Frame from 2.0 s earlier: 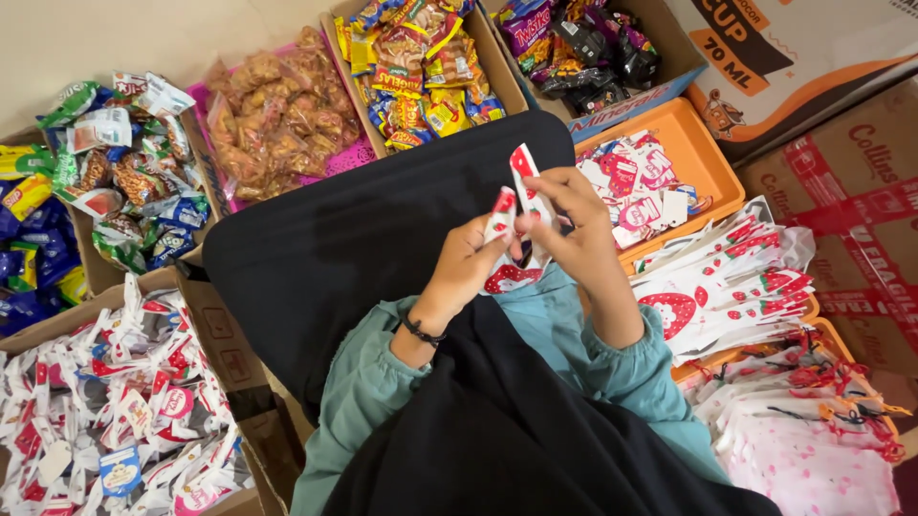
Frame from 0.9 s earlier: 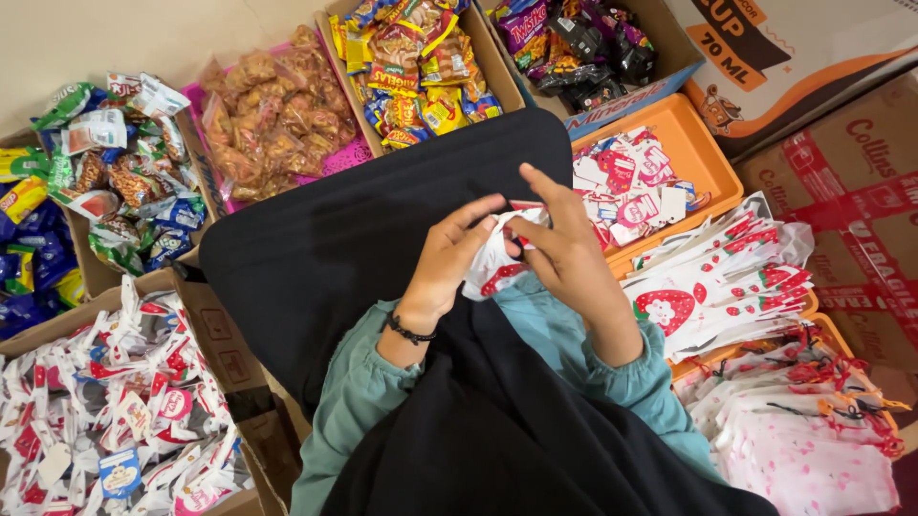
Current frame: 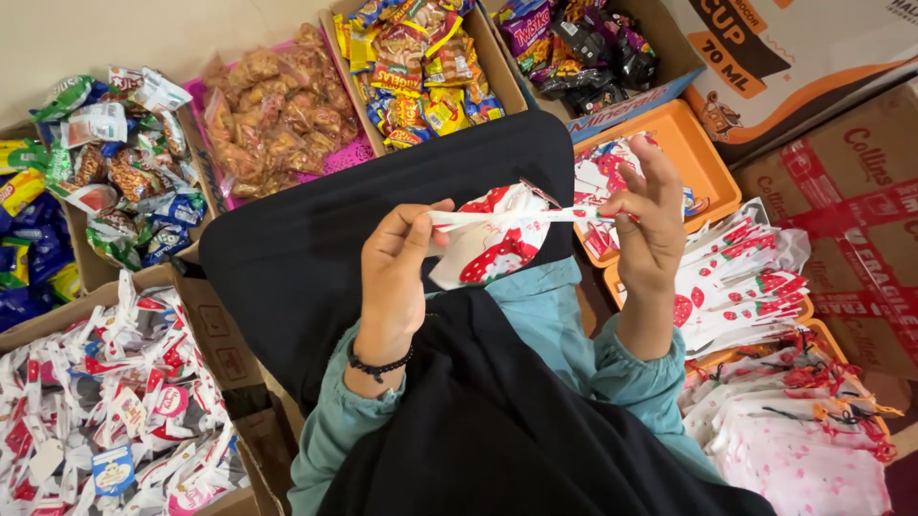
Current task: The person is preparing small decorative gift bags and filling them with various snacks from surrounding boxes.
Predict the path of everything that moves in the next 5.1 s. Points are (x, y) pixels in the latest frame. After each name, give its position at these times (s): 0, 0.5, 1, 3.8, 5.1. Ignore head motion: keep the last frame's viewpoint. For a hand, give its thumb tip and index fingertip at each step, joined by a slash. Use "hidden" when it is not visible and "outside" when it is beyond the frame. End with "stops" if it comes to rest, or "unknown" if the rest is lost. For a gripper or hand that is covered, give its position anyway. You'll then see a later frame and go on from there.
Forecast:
strawberry gift bag with red-pink tag: (492, 241) (487, 243) (417, 234) outside outside
left hand: (428, 215)/(440, 225) (404, 206)/(416, 195) (462, 262)/(352, 208) (200, 327)/(166, 317) (312, 273)/(291, 249)
right hand: (621, 202)/(598, 210) (514, 261)/(529, 234) (413, 256)/(434, 256) (520, 156)/(522, 142) (696, 278)/(713, 286)

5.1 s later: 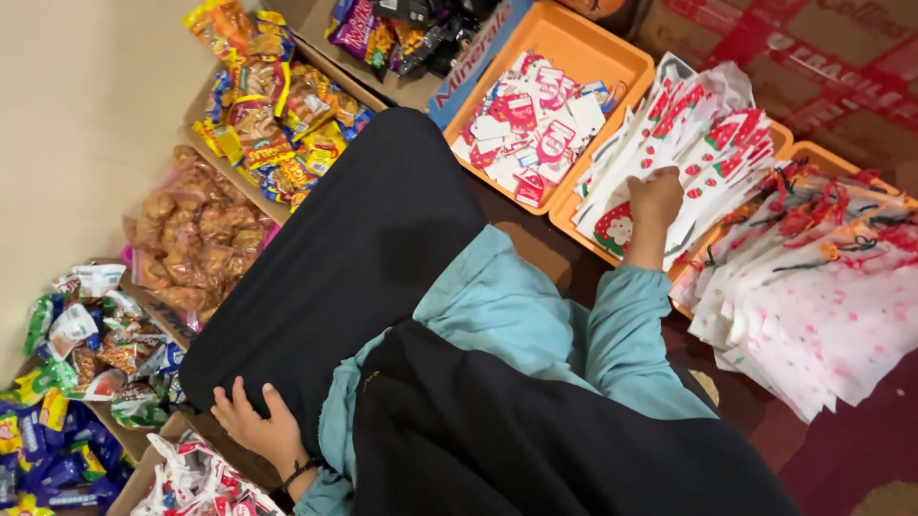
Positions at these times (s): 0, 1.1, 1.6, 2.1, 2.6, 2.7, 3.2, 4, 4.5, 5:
white strawberry-print gift bag: (625, 218) (546, 132) (236, 306) (235, 275) (208, 293) (206, 295) (198, 302) (199, 293) (145, 395) (141, 379)
left hand: (268, 389)/(240, 379) (281, 350)/(255, 336) (227, 307)/(243, 281) (253, 305)/(239, 286) (216, 312)/(210, 315) (220, 307)/(216, 309) (219, 307)/(215, 311) (227, 306)/(202, 297) (185, 381)/(112, 430) (176, 367)/(107, 403)
right hand: (634, 177)/(656, 175) (549, 161)/(548, 156) (224, 326)/(224, 327) (242, 318)/(234, 318) (249, 283)/(249, 289) (237, 289)/(224, 305) (221, 314)/(212, 320) (232, 311)/(158, 288) (230, 295)/(219, 292) (241, 293)/(232, 276)

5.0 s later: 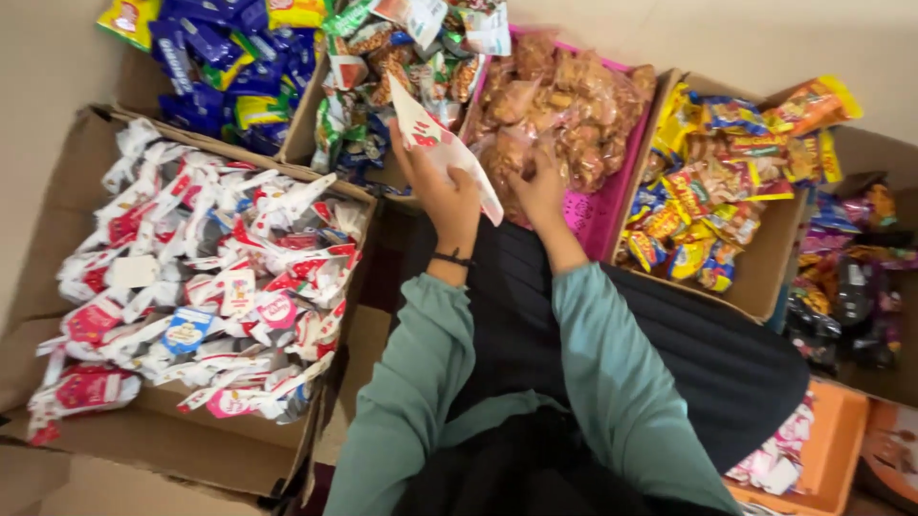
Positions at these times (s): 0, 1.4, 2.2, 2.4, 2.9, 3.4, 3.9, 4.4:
white strawberry-print gift bag: (435, 146) (569, 214) (566, 260) (559, 233) (577, 211) (540, 244) (520, 261) (493, 267)
brown snack in clear wrapper: (519, 161) (542, 196) (562, 252) (553, 236) hidden hidden hidden hidden
green snack packet: hidden hidden hidden hidden hidden (432, 180) (450, 256) (468, 277)
left hand: (449, 173)/(404, 124) (539, 255)/(569, 182) (537, 250)/(575, 218) (488, 196)/(488, 166) (339, 134)/(307, 125) (420, 213)/(395, 174) (432, 278)/(424, 253) (459, 275)/(472, 268)
right hand: (507, 172)/(524, 156) (564, 245)/(550, 222) (591, 227)/(592, 218) (605, 205)/(614, 209) (616, 201)/(604, 207) (540, 234)/(539, 252) (539, 226)/(534, 250) (524, 269)/(510, 274)

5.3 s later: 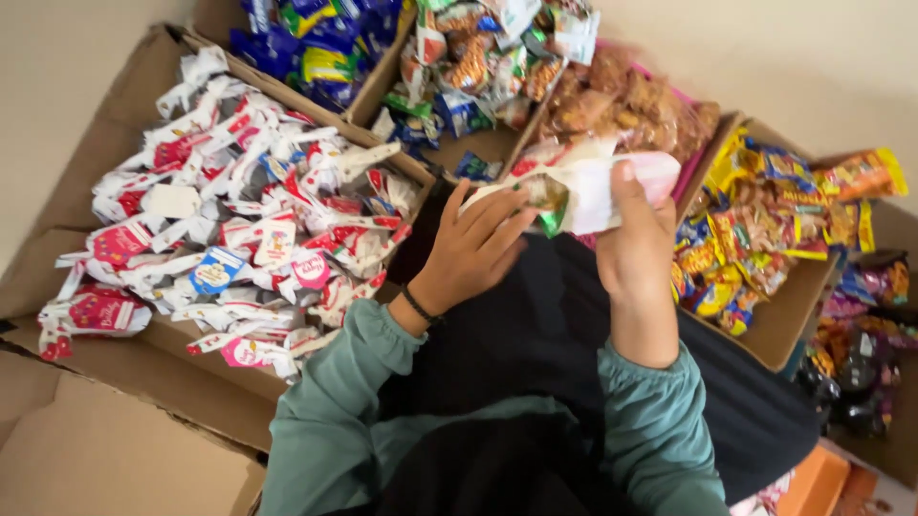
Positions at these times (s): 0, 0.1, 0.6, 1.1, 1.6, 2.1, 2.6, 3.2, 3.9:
white strawberry-print gift bag: (581, 191) (570, 191) (581, 183) (582, 176) (581, 181) (584, 193) (603, 218) (682, 316) (735, 471)
green snack packet: (542, 202) (529, 203) (567, 180) (568, 179) (571, 183) (575, 193) (586, 218) (628, 300) (717, 473)
small blue snack packet: hidden hidden hidden hidden (340, 33) (334, 32) (560, 202) (655, 313) (756, 447)
left hand: (527, 234)/(534, 206) (512, 255)/(488, 203) outside (395, 21)/outside (359, 50)/(343, 43) (346, 44)/(329, 39) (505, 210)/(542, 186) (634, 316)/(676, 298) (589, 390)/(582, 330)
right hand: (626, 167)/(623, 165) (635, 157)/(634, 155) (648, 153)/(651, 150) (638, 165)/(634, 158) (644, 163)/(642, 163) (649, 180)/(648, 175) (658, 199)/(657, 197) (705, 294)/(696, 310) (880, 475)/(861, 488)

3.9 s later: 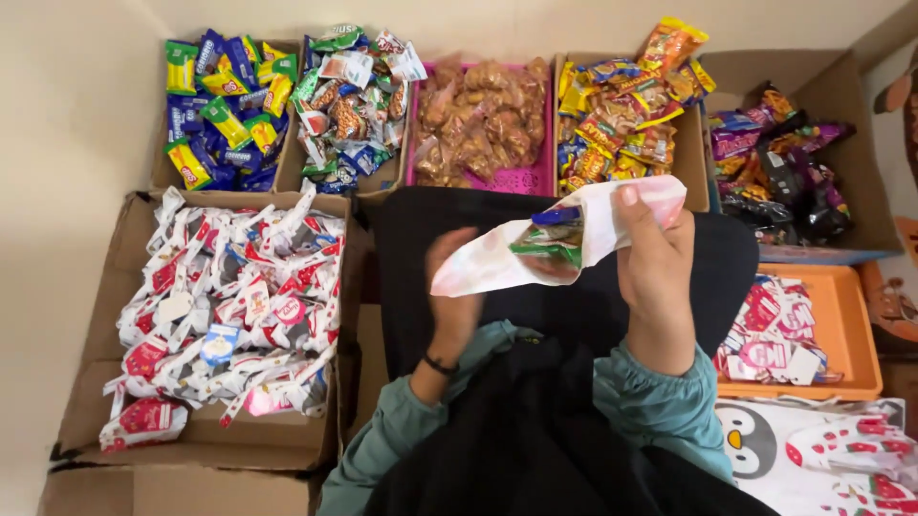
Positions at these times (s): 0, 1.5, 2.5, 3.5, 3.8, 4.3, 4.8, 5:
white strawberry-print gift bag: (556, 241) (653, 349) (720, 391) (722, 385) (695, 355) (659, 327) (632, 314) (634, 316)
green snack packet: (548, 249) (663, 315) hidden hidden hidden hidden hidden hidden
small blue snack packet: (556, 216) (685, 315) hidden (750, 367) (719, 333) (676, 296) (647, 285) (650, 287)
pink gift tag with loop: hidden hidden hidden hidden (785, 376) (791, 335) (739, 292) (737, 291)
left hand: (469, 259)/(461, 232) (663, 328)/(644, 323) (729, 327)/(755, 360) (718, 330)/(732, 333) (686, 300)/(698, 300) (642, 269)/(652, 264) (613, 260)/(623, 254) (616, 262)/(626, 256)
right hand: (625, 185)/(623, 200) (710, 335)/(694, 323) (833, 372)/(804, 370) (756, 388)/(791, 363) (749, 384)/(762, 377) (769, 335)/(808, 329) (715, 294)/(757, 273) (713, 291)/(733, 274)

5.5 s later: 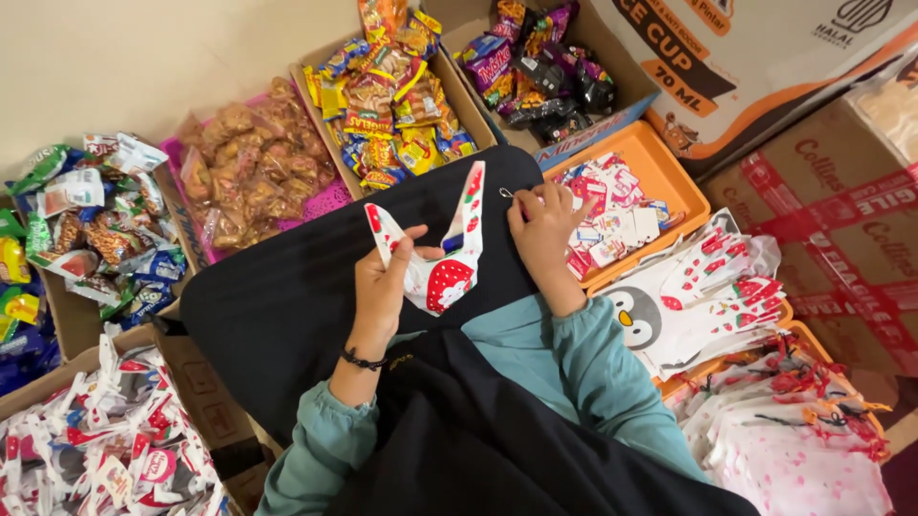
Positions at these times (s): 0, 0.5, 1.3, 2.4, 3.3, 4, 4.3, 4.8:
white strawberry-print gift bag: (445, 278) (449, 280) (481, 272) (539, 234) (515, 236) (510, 246) (503, 246) (498, 229)
small blue snack packet: (452, 244) (465, 244) (509, 241) hidden hidden hidden hidden hidden
pink gift tag with loop: (528, 205) (542, 198) (573, 203) (571, 220) hidden hidden hidden hidden
left hand: (408, 240)/(423, 227) (424, 238)/(442, 228) (473, 220)/(491, 219) (548, 233)/(530, 210) (502, 201)/(512, 196) (506, 211)/(511, 214) (500, 209)/(512, 200) (504, 181)/(505, 162)
right hand: (517, 200)/(517, 198) (559, 179)/(555, 183) (566, 200)/(568, 192) (581, 176)/(572, 165) (549, 193)/(549, 197) (530, 199)/(524, 170) (519, 225)/(508, 219) (523, 208)/(515, 191)

